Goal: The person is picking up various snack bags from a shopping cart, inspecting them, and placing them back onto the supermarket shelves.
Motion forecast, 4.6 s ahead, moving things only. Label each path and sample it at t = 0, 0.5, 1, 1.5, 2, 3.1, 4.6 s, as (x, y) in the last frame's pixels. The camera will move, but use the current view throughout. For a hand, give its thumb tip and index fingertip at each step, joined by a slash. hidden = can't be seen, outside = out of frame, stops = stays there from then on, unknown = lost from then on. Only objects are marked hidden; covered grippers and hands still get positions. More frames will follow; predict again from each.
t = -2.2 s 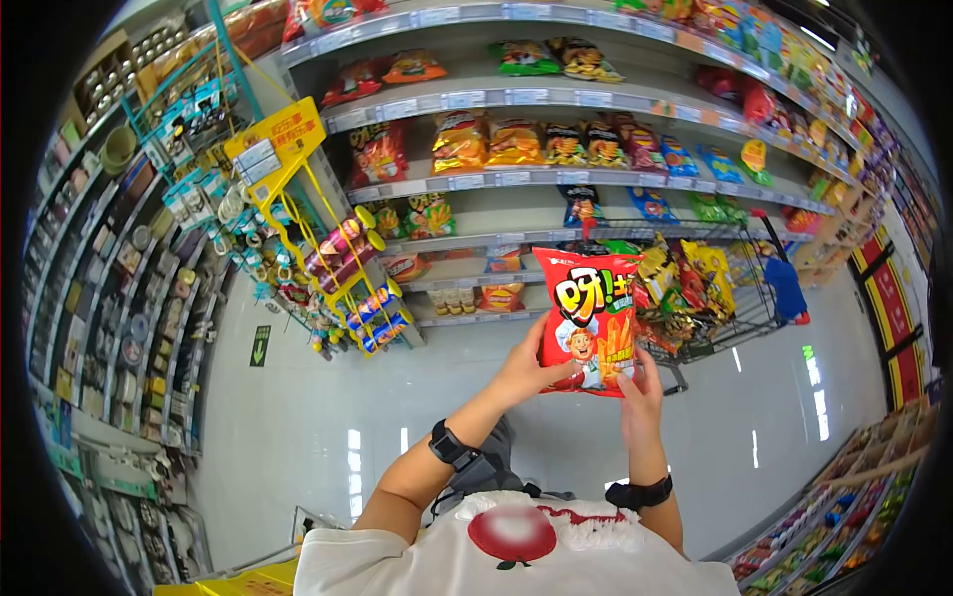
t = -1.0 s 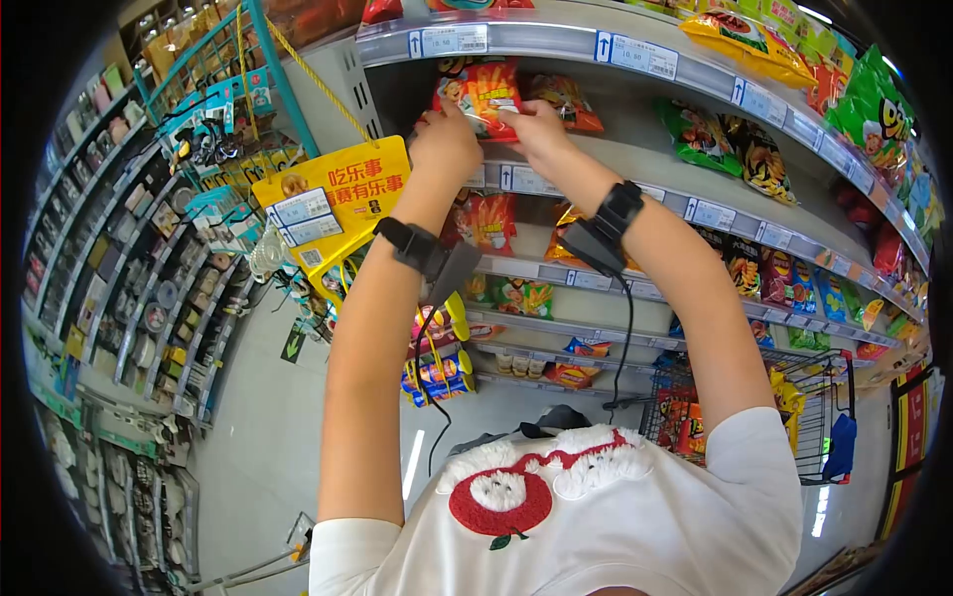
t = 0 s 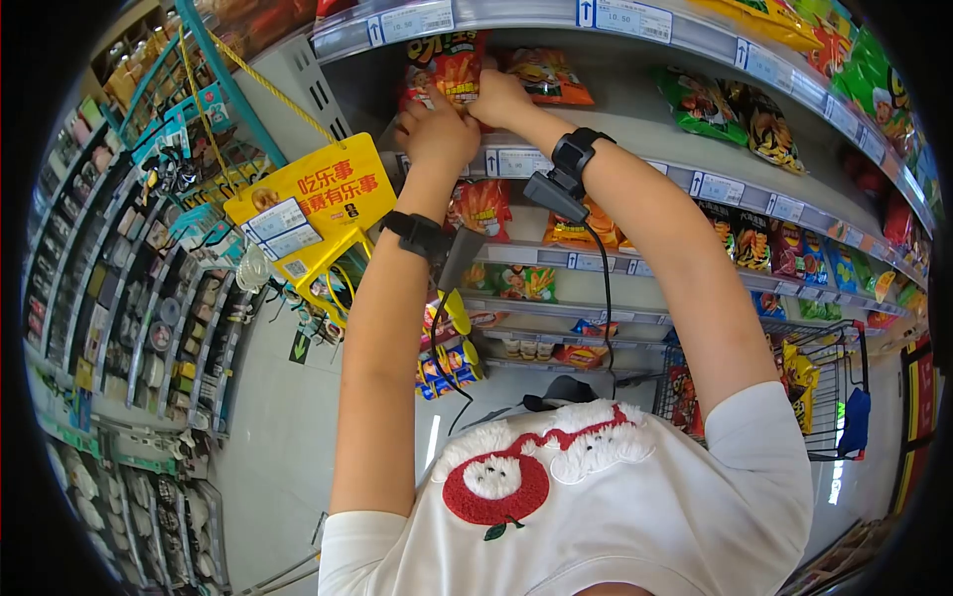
yellow potato sticks bag: (805, 408) (805, 408) (805, 408) (805, 408) (805, 408) (803, 404) (696, 472)
left hand: (467, 119)/(427, 87) (467, 121)/(430, 87) (481, 116)/(440, 89) (642, 228)/(629, 190) (747, 369)/(757, 354) (795, 407)/(794, 400) (691, 490)/(685, 453)
right hand: (469, 108)/(485, 90) (456, 112)/(449, 71) (472, 99)/(464, 72) (619, 260)/(623, 242) (771, 369)/(778, 358) (805, 419)/(819, 415) (754, 467)/(756, 411)

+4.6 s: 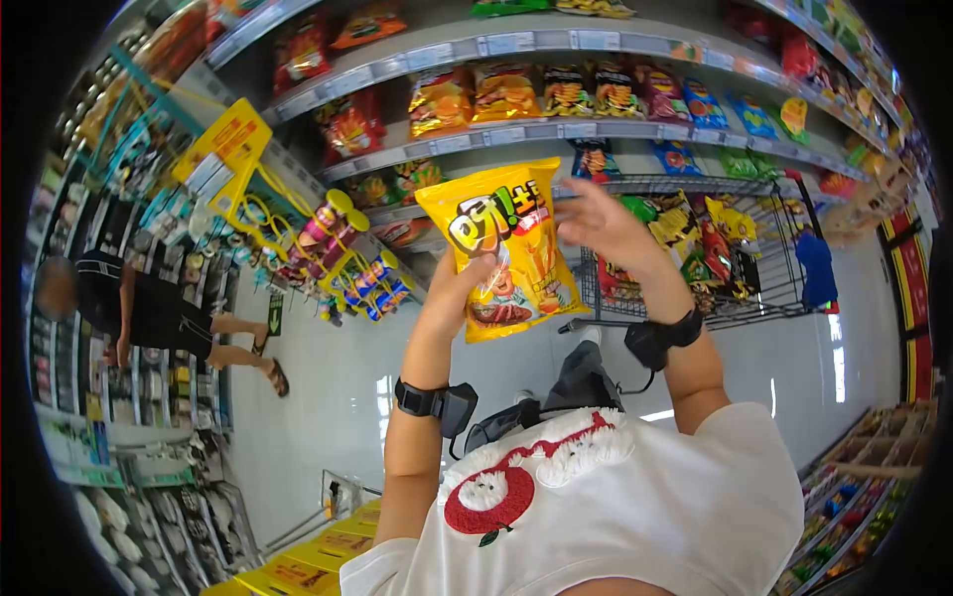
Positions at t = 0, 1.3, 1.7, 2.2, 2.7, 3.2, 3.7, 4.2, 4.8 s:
yellow potato sticks bag: (502, 249) (514, 182) (545, 174) (493, 196) (516, 141) (467, 130) (423, 132) (422, 8) (427, 6)
left hand: (490, 260)/(487, 234) (544, 245)/(519, 217) (498, 217)/(524, 202) (477, 190)/(523, 157) (488, 184)/(453, 145) (464, 181)/(405, 132) (411, 177)/(374, 136) (404, 27)/(391, 15) (408, 19)/(398, 2)
right hand: (562, 230)/(561, 187) (611, 250)/(601, 183) (592, 228)/(615, 177) (548, 267)/(538, 276) (537, 210)/(555, 151) (502, 187)/(503, 141) (478, 152)/(482, 121) (455, 7)/(463, 10) (447, 7)/(463, 3)

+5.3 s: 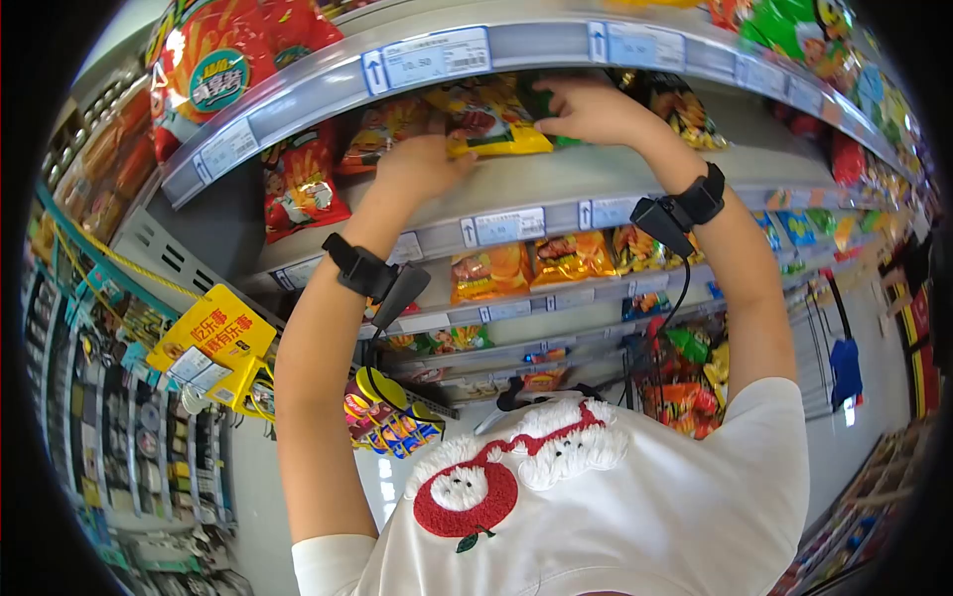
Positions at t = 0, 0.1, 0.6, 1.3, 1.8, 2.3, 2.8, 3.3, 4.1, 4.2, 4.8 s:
black and yellow Lay's chip bag: hidden hidden (758, 412) (758, 412) (755, 411) (758, 409) (834, 362) (871, 407) (821, 505) (790, 533) (707, 571)
left hand: (468, 158)/(436, 125) (484, 163)/(456, 122) (667, 415)/(671, 407) (756, 420)/(748, 420) (739, 412)/(737, 421) (749, 405)/(743, 413) (832, 384)/(822, 375) (858, 439)/(860, 406) (793, 560)/(808, 522) (769, 576)/(786, 542) outside/(707, 578)
right hand: (542, 126)/(540, 85) (576, 139)/(571, 93) (707, 439)/(711, 431) (805, 430)/(809, 422) (789, 401)/(789, 400) (779, 393)/(771, 401) (857, 355)/(844, 356) (894, 390)/(884, 383) (789, 595)/outside unknown

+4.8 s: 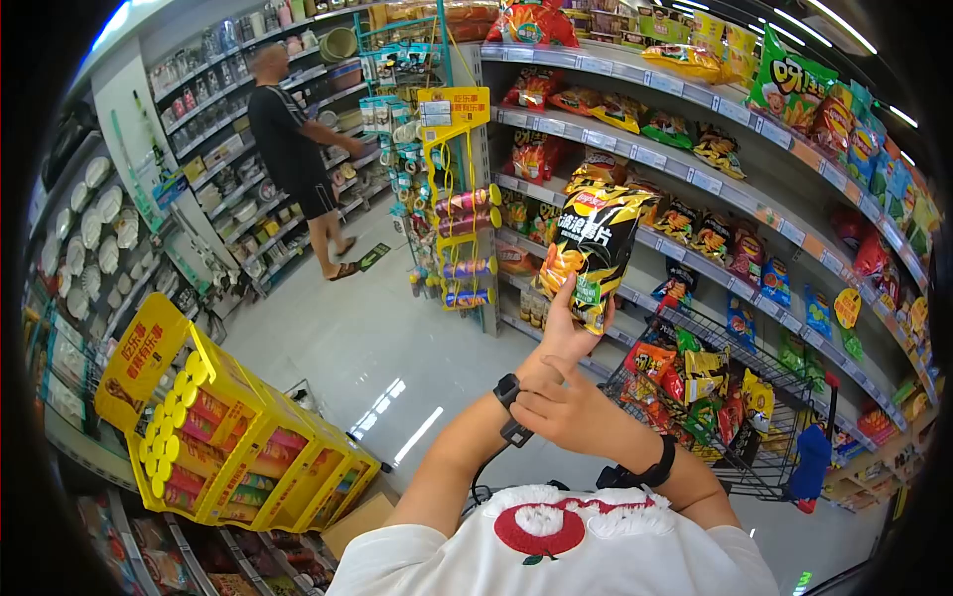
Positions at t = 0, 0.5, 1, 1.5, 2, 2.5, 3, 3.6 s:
black and yellow Lay's chip bag: (596, 243) (575, 231) (610, 259) (552, 333) (549, 401) (670, 501) (623, 592) outside
left hand: (571, 273)/(595, 273) (554, 266)/(568, 259) (586, 323)/(558, 288) (506, 387)/(478, 336) (540, 480)/(503, 426) (666, 552)/(637, 518) outside outside
right hand: (534, 418)/(530, 411) (528, 425)/(520, 418) (626, 344)/(655, 283) (574, 359)/(582, 330) (561, 441)/(578, 379) (677, 525)/(689, 470) (661, 595)/(644, 549) (654, 587)/outside

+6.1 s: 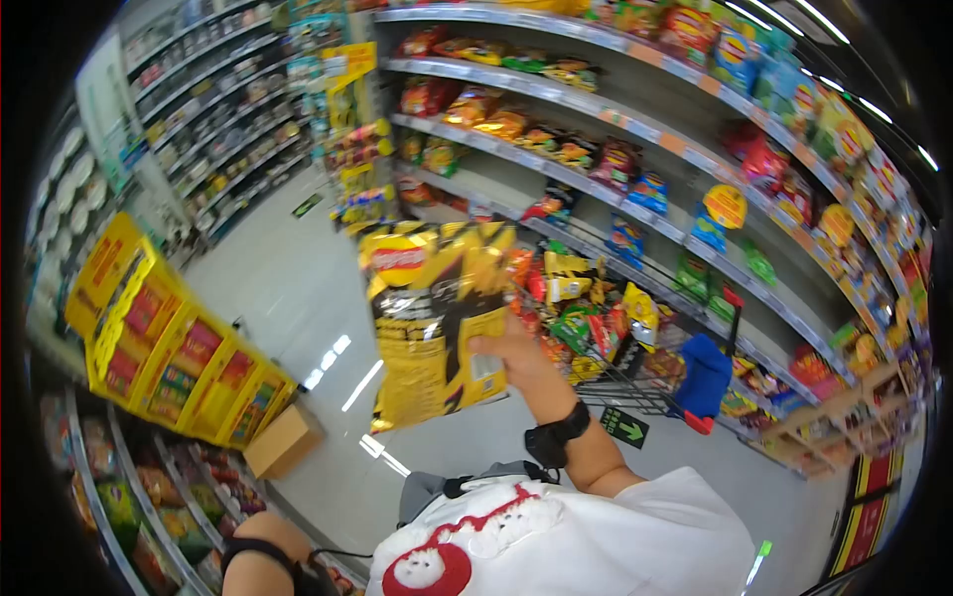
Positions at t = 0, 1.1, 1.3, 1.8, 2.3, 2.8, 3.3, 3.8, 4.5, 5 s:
black and yellow Lay's chip bag: (436, 320) (479, 322) (478, 324) (475, 340) (471, 338) (428, 344) (416, 314) (387, 293) (354, 297) (332, 253)
right hand: (472, 344)/(468, 304) (514, 352)/(506, 317) (510, 357)/(504, 321) (499, 376)/(501, 333) (499, 366)/(502, 334) (452, 367)/(457, 332) (430, 337)/(442, 307) (400, 317)/(420, 285) (361, 330)/(387, 285) (341, 283)/(364, 248)

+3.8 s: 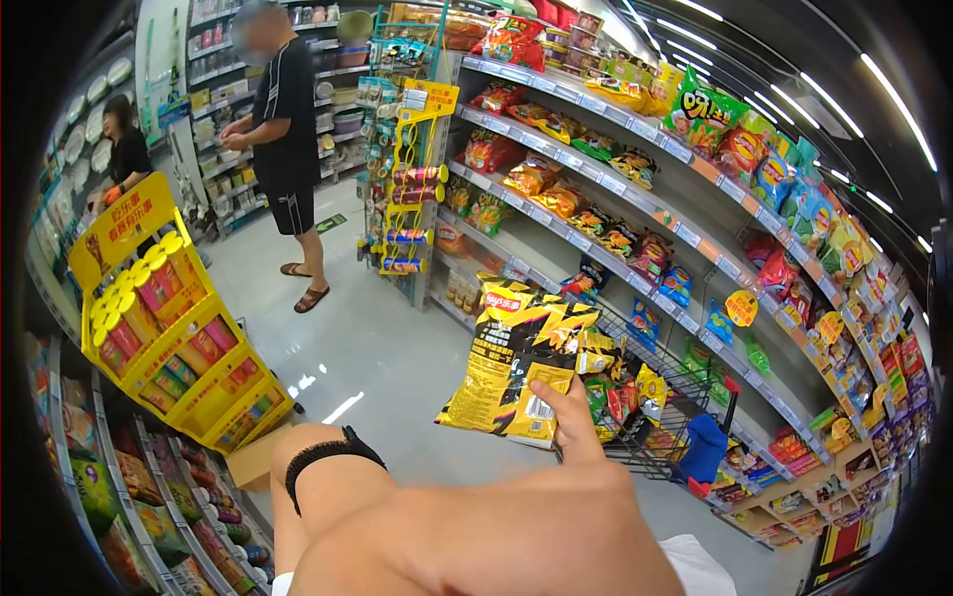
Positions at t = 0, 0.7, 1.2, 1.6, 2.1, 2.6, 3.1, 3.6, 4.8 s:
black and yellow Lay's chip bag: (517, 361) (496, 361) (507, 324) (424, 319) (441, 301) (511, 217) (522, 197) (560, 164) (633, 163)
right hand: (534, 384)/(544, 358) (507, 393)/(526, 355) (524, 355)/(534, 325) (447, 337)/(454, 308) (470, 294)/(467, 287) (549, 221)/(535, 215) (536, 199)/(527, 199) (571, 162)/(579, 170) (641, 164)/(660, 163)

